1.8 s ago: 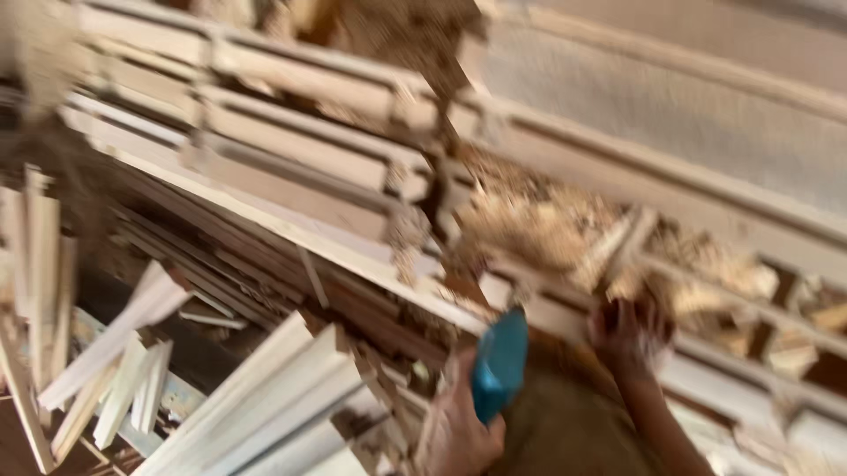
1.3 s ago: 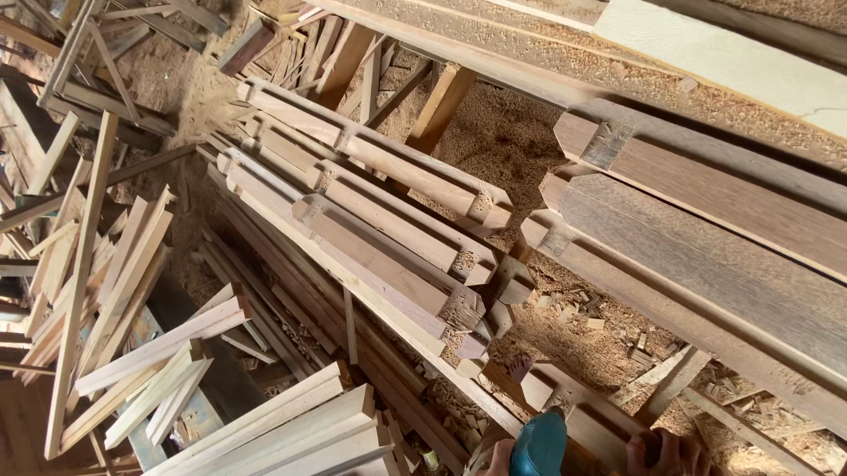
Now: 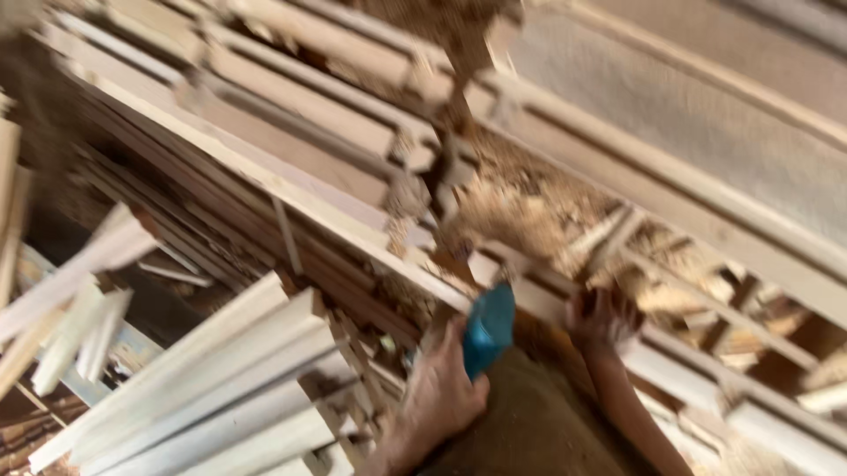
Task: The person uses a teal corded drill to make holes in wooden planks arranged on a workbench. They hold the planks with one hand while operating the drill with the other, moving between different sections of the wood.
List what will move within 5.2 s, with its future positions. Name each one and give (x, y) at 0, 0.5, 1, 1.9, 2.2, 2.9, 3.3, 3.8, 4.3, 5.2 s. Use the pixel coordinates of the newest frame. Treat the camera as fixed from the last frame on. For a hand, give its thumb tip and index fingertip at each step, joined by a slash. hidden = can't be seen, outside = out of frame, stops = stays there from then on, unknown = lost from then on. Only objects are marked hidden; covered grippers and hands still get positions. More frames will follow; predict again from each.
teal corded drill: (487, 331) (489, 336) (486, 328) (478, 335) (480, 333) (485, 327) (489, 322) (480, 344) (483, 331) (488, 290)
left hand: (479, 379)/(464, 320) (480, 383)/(467, 328) (479, 370)/(466, 319) (464, 384)/(454, 323) (466, 380)/(458, 319) (473, 375)/(464, 315) (478, 369)/(467, 309) (470, 392)/(459, 325) (473, 376)/(463, 317) (484, 316)/(473, 288)
right hand: (576, 296)/(595, 294) (579, 302)/(592, 302) (574, 305)/(587, 304) (570, 304)/(583, 304) (570, 304)/(582, 304) (568, 303)/(582, 302) (569, 301)/(584, 299) (569, 304)/(584, 303) (569, 302)/(584, 302) (557, 282)/(569, 275)

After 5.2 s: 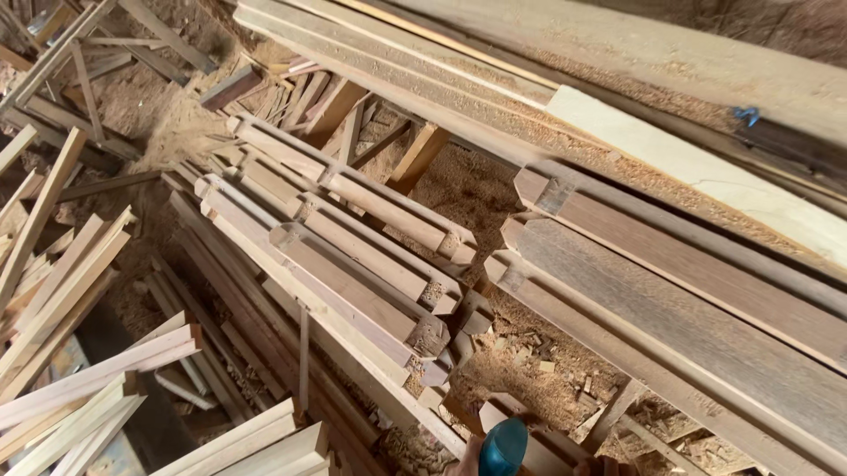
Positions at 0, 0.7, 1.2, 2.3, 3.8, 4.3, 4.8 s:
teal corded drill: (503, 448) outside outside outside outside outside outside
wooden plank with notched, pointed ends: (708, 403) (708, 403) (708, 403) (708, 403) outside outside outside
left hand: outside/(489, 444) outside/(452, 466) outside outside outside outside outside
right hand: (575, 452)/(586, 446) (582, 459)/(603, 465) outside outside (720, 460)/(742, 439) outside/(755, 465) (623, 466)/(644, 409)

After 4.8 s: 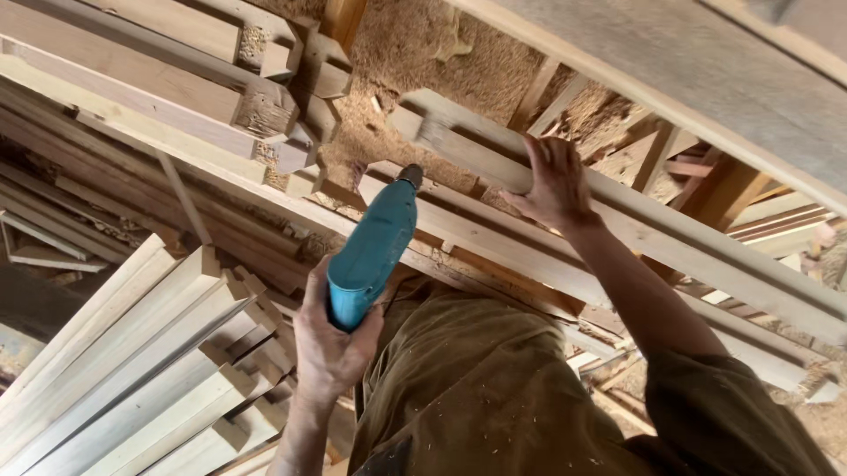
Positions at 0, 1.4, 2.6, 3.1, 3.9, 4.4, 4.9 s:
teal corded drill: (372, 251) (412, 196) (424, 179) (422, 184) (415, 178) (420, 168) (425, 168)
wooden plank with notched, pointed ends: (629, 222) (606, 209) (612, 203) (618, 212) (614, 213) (613, 210) (614, 201)
left hand: (369, 299)/(343, 254) (404, 249)/(384, 181) (420, 227)/(397, 164) (411, 235)/(391, 170) (403, 231)/(378, 163) (411, 225)/(384, 149) (418, 222)/(396, 158)
right hand: (505, 198)/(525, 135) (506, 211)/(534, 156) (503, 207)/(530, 156) (506, 212)/(533, 162) (506, 210)/(533, 165) (505, 210)/(533, 162) (504, 204)/(530, 153)

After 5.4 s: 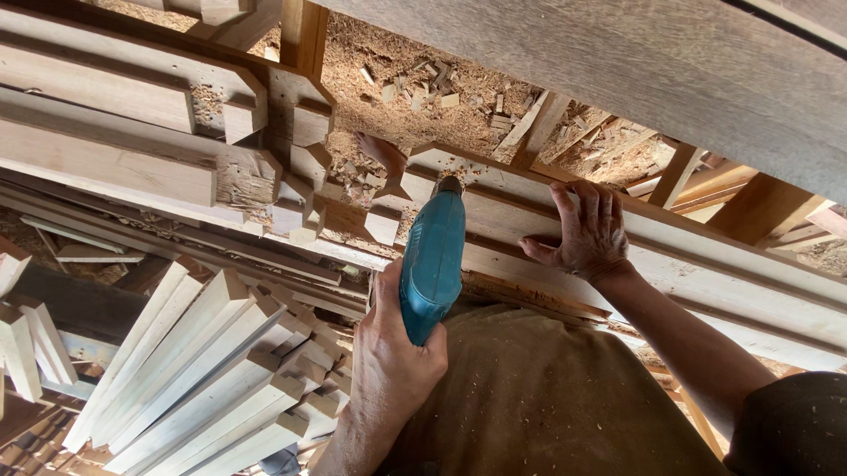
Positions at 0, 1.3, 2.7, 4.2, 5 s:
teal corded drill: (431, 262) (433, 258) (351, 425) outside outside
wooden plank with notched, pointed ends: (655, 246) (667, 259) (599, 205) (704, 321) (719, 329)
left hand: (433, 322)/(402, 258) (432, 313)/(407, 259) (365, 472)/(339, 434) (809, 448)/outside (824, 448)/outside
right hand: (522, 239)/(556, 186) (524, 245)/(559, 193) (434, 138)/(461, 91) (842, 346)/(792, 342) (843, 355)/(788, 350)

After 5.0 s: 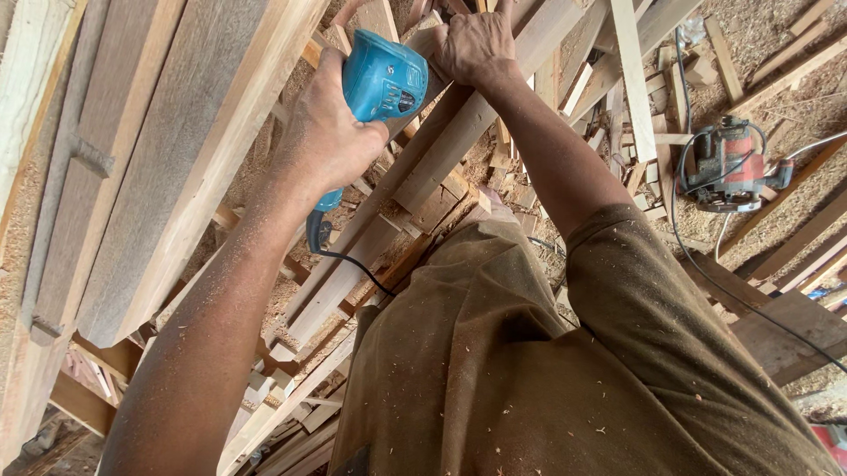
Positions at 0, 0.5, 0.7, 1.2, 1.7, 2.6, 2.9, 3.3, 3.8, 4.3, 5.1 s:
teal corded drill: (381, 85) (391, 79) (391, 68) (384, 68) (385, 64) (390, 75) (396, 85) (392, 89) (363, 84) (366, 81) (375, 79)
wooden plank with notched, pointed ends: (344, 159) (345, 147) (337, 169) (320, 163) (315, 166) (309, 181) (326, 176) (341, 161) (347, 162) stops
left hand: (373, 130)/(350, 72) (387, 129)/(360, 64) (386, 120)/(353, 52) (376, 120)/(351, 54) (377, 119)/(354, 54) (390, 128)/(351, 55) (394, 134)/(366, 70) (382, 141)/(362, 78) (355, 130)/(336, 75) (354, 128)/(336, 75) (366, 125)/(344, 70)
right hand: (436, 14)/(461, 53) (428, 15)/(457, 46) (417, 5)/(448, 36) outside/(454, 49) outside/(453, 43) (412, 2)/(445, 39) (420, 7)/(454, 60) (429, 14)/(461, 56) (424, 12)/(455, 46) (429, 8)/(455, 50) (434, 13)/(454, 55)

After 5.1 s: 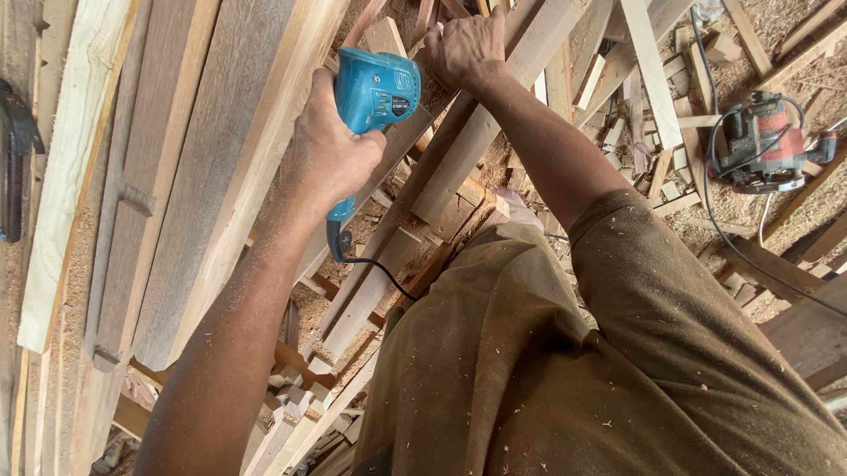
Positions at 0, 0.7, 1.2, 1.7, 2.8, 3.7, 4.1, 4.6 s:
teal corded drill: (375, 94) (374, 93) (360, 92) (372, 96) (241, 174) (260, 455) outside outside
wooden plank with notched, pointed ends: (360, 182) (362, 181) (356, 182) (358, 182) (332, 188) (260, 214) (251, 205) (249, 210)
left hand: (370, 139)/(345, 89) (367, 136)/(339, 75) (355, 144)/(325, 77) (363, 140)/(339, 88) (280, 222)/(211, 163) outside/(261, 467) outside outside
right hand: (429, 23)/(453, 61) (431, 21)/(454, 56) (425, 18)/(445, 53) (428, 25)/(448, 62) (410, 27)/(410, 0) (316, 174)/(280, 148) (289, 182)/(243, 144) (329, 237)/(349, 221)

